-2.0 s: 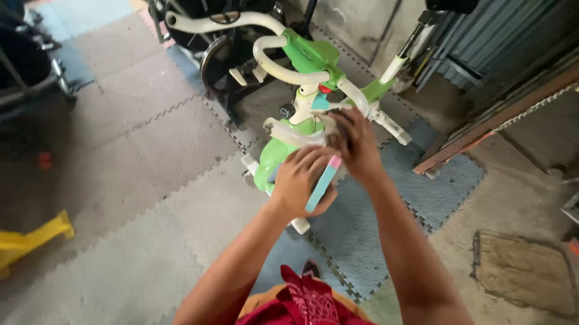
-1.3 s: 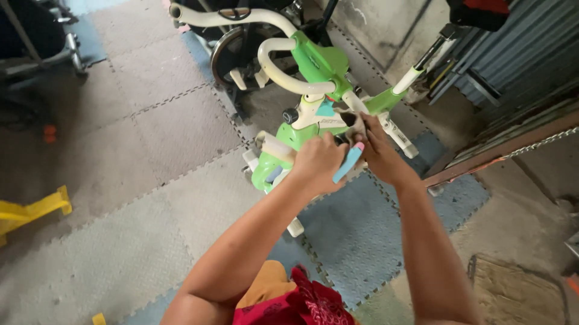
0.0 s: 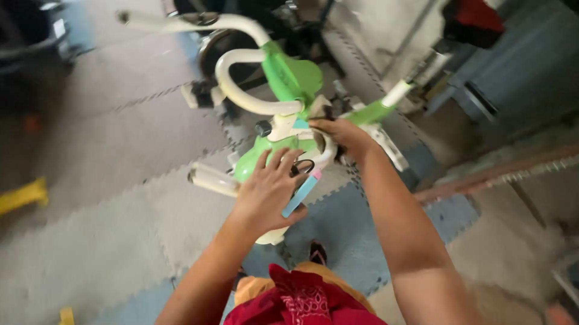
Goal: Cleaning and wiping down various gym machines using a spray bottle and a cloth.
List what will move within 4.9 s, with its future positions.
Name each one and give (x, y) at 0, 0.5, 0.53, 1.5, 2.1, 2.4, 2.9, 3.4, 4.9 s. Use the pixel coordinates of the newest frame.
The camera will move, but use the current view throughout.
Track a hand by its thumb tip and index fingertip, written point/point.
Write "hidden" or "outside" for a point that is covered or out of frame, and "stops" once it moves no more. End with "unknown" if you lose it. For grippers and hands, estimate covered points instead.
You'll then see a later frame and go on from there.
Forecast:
spray bottle with teal and pink head: (300, 195) (342, 175) (342, 176) (343, 178) (359, 151) (359, 146) (356, 144) (358, 151) (340, 167)
brown and beige cleaning cloth: (323, 113) (328, 134) (327, 135) (363, 148) (292, 88) (277, 59) (291, 55) (350, 153) (303, 133)
left hand: (302, 213)/(306, 174) (343, 184)/(337, 158) (343, 185)/(338, 159) (344, 187)/(340, 160) (367, 161)/(347, 141) (362, 153)/(348, 136) (362, 149)/(345, 133) (365, 156)/(349, 135) (346, 164)/(333, 166)
right hand: (314, 129)/(311, 135) (329, 132)/(315, 130) (329, 133)/(315, 131) (377, 137)/(372, 137) (301, 97)/(300, 64) (283, 71)/(278, 38) (300, 69)/(289, 47) (356, 137)/(344, 142) (301, 115)/(289, 119)

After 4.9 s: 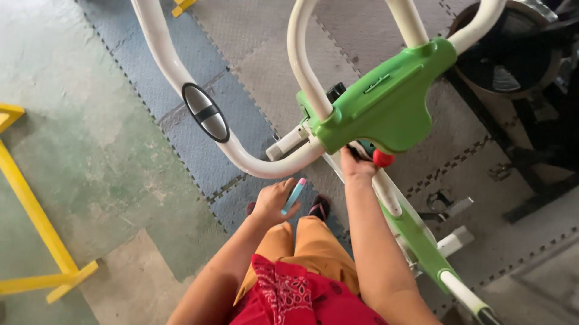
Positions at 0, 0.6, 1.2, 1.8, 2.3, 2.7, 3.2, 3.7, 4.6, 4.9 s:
spray bottle with teal and pink head: (293, 197) (309, 187) (294, 202) (290, 207) (295, 213) (311, 216) (321, 212) (310, 213) (302, 232) (301, 239)
brown and beige cleaning cloth: (356, 152) (331, 174) (318, 108) (324, 118) (349, 165) (366, 199) (366, 202) (379, 225) (402, 267) (336, 240)
left hand: (298, 204)/(294, 188) (314, 194)/(317, 168) (299, 211)/(297, 193) (295, 216)/(294, 198) (299, 219)/(302, 199) (316, 223)/(319, 206) (323, 219)/(331, 204) (312, 218)/(321, 203) (304, 240)/(314, 227) (299, 247)/(312, 234)
right hand: (380, 145)/(372, 131) (347, 175)/(341, 162) (318, 135)/(313, 120) (326, 145)/(316, 128) (318, 153)/(319, 150) (362, 210)/(358, 198) (355, 207)/(355, 192) (328, 168)/(331, 160) (393, 266)/(401, 261) (343, 252)/(343, 246)

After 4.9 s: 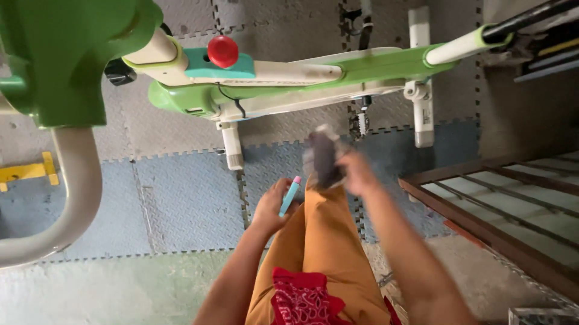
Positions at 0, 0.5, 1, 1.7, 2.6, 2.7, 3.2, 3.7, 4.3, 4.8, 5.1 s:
spray bottle with teal and pink head: (289, 197) (299, 152) (308, 77) (303, 84) (298, 89) (299, 89) (302, 88) (300, 94) (301, 90) (294, 110) (283, 133)
brown and beige cleaning cloth: (324, 158) (337, 118) (360, 57) (407, 64) (341, 106) (361, 104) (407, 98) (424, 91) (377, 57) (319, 65) (324, 62)
left hand: (296, 204)/(291, 182) (304, 159)/(305, 133) (313, 82)/(314, 53) (304, 92)/(307, 63) (299, 96)/(302, 69) (300, 95)/(303, 68) (305, 92)/(304, 70) (303, 101)/(304, 73) (300, 100)/(303, 70) (298, 111)/(299, 89) (285, 141)/(283, 110)
right hand: (339, 158)/(334, 154) (353, 117)/(352, 113) (356, 74)/(356, 51) (386, 90)/(401, 60) (355, 93)/(349, 91) (371, 98)/(371, 90) (420, 77)/(412, 72) (438, 82)/(433, 74) (373, 82)/(369, 60) (314, 71)/(314, 74) (325, 68)/(326, 76)

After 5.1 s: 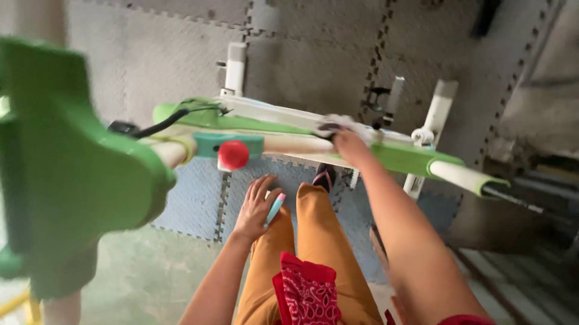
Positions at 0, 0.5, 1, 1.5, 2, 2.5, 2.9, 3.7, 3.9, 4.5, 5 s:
spray bottle with teal and pink head: (274, 210) (260, 218) (230, 251) (271, 284) (340, 305) outside outside outside outside outside outside
brown and beige cleaning cloth: (339, 129) (291, 126) (331, 145) (297, 262) (375, 261) outside outside (503, 238) (509, 237) (526, 234) (496, 213)
left hand: (274, 216)/(281, 190) (264, 220)/(263, 200) (237, 252)/(237, 232) (271, 293)/(278, 277) (341, 317)/(355, 296) outside outside outside outside outside outside
right hand: (337, 136)/(337, 140) (302, 132)/(297, 137) (326, 159)/(329, 156) (303, 279)/(304, 267) (404, 283)/(392, 273) outside outside (547, 241)/(541, 223) outside outside/(572, 193) (540, 206)/(538, 187)

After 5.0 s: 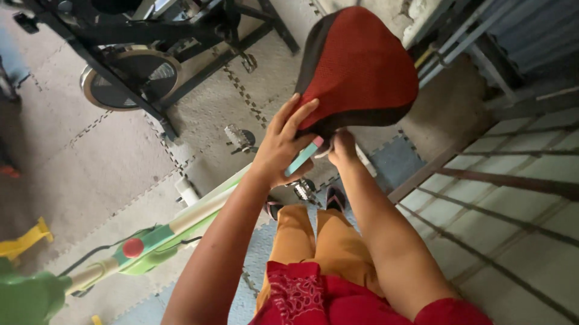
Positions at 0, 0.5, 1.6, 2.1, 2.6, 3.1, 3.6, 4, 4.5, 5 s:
spray bottle with teal and pink head: (303, 157) (302, 161) (304, 159) (294, 163) (293, 166) (296, 165) (299, 165) (299, 166) (289, 169) (262, 164)
brown and beige cleaning cloth: (327, 147) hidden hidden (423, 131) (361, 99) (378, 81) (380, 74) (407, 131) (447, 148) (454, 83)
left hand: (307, 165)/(317, 138) (307, 167)/(315, 140) (313, 160)/(319, 135) (299, 170)/(308, 144) (296, 173)/(303, 149) (304, 169)/(310, 148) (307, 166)/(310, 149) (307, 168)/(311, 150) (300, 173)/(306, 153) (281, 156)/(294, 140)
right hand: (336, 122)/(328, 113) (316, 129)/(301, 121) (325, 138)/(315, 127) (386, 154)/(396, 137) (339, 124)/(334, 91) (357, 106)/(351, 74) (361, 103)/(355, 73) (424, 131)/(423, 109) (475, 151)/(468, 129) (495, 92)/(486, 61)

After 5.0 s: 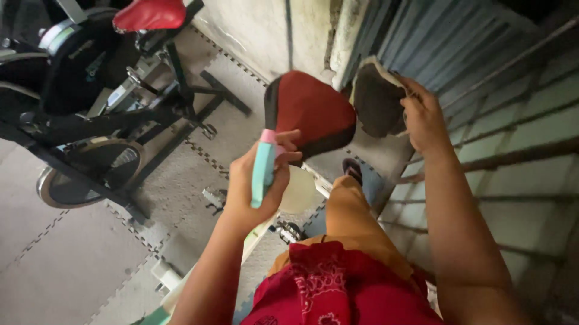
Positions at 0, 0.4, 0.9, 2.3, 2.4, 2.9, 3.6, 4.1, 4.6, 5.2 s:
spray bottle with teal and pink head: (270, 173) (249, 90) (261, 98) (259, 92) (258, 92) (252, 95) (247, 104) (243, 108) (232, 124) (230, 122)
brown and beige cleaning cloth: (379, 99) (293, 50) (272, 73) (264, 89) (263, 89) (264, 95) (269, 92) (239, 97) (212, 134) (190, 113)
left hand: (282, 164)/(289, 149) (247, 71)/(239, 59) (257, 91)/(238, 86) (263, 89)/(242, 82) (261, 88)/(241, 83) (254, 87)/(234, 89) (248, 96)/(230, 103) (243, 98)/(225, 107) (226, 119)/(214, 134) (228, 114)/(213, 131)
right hand: (406, 99)/(393, 81) (307, 54)/(289, 49) (286, 88)/(269, 91) (271, 75)/(265, 78) (271, 75)/(264, 78) (269, 80)/(264, 84) (264, 77)/(259, 86) (228, 78)/(226, 85) (192, 118)/(196, 127) (171, 96)/(181, 122)

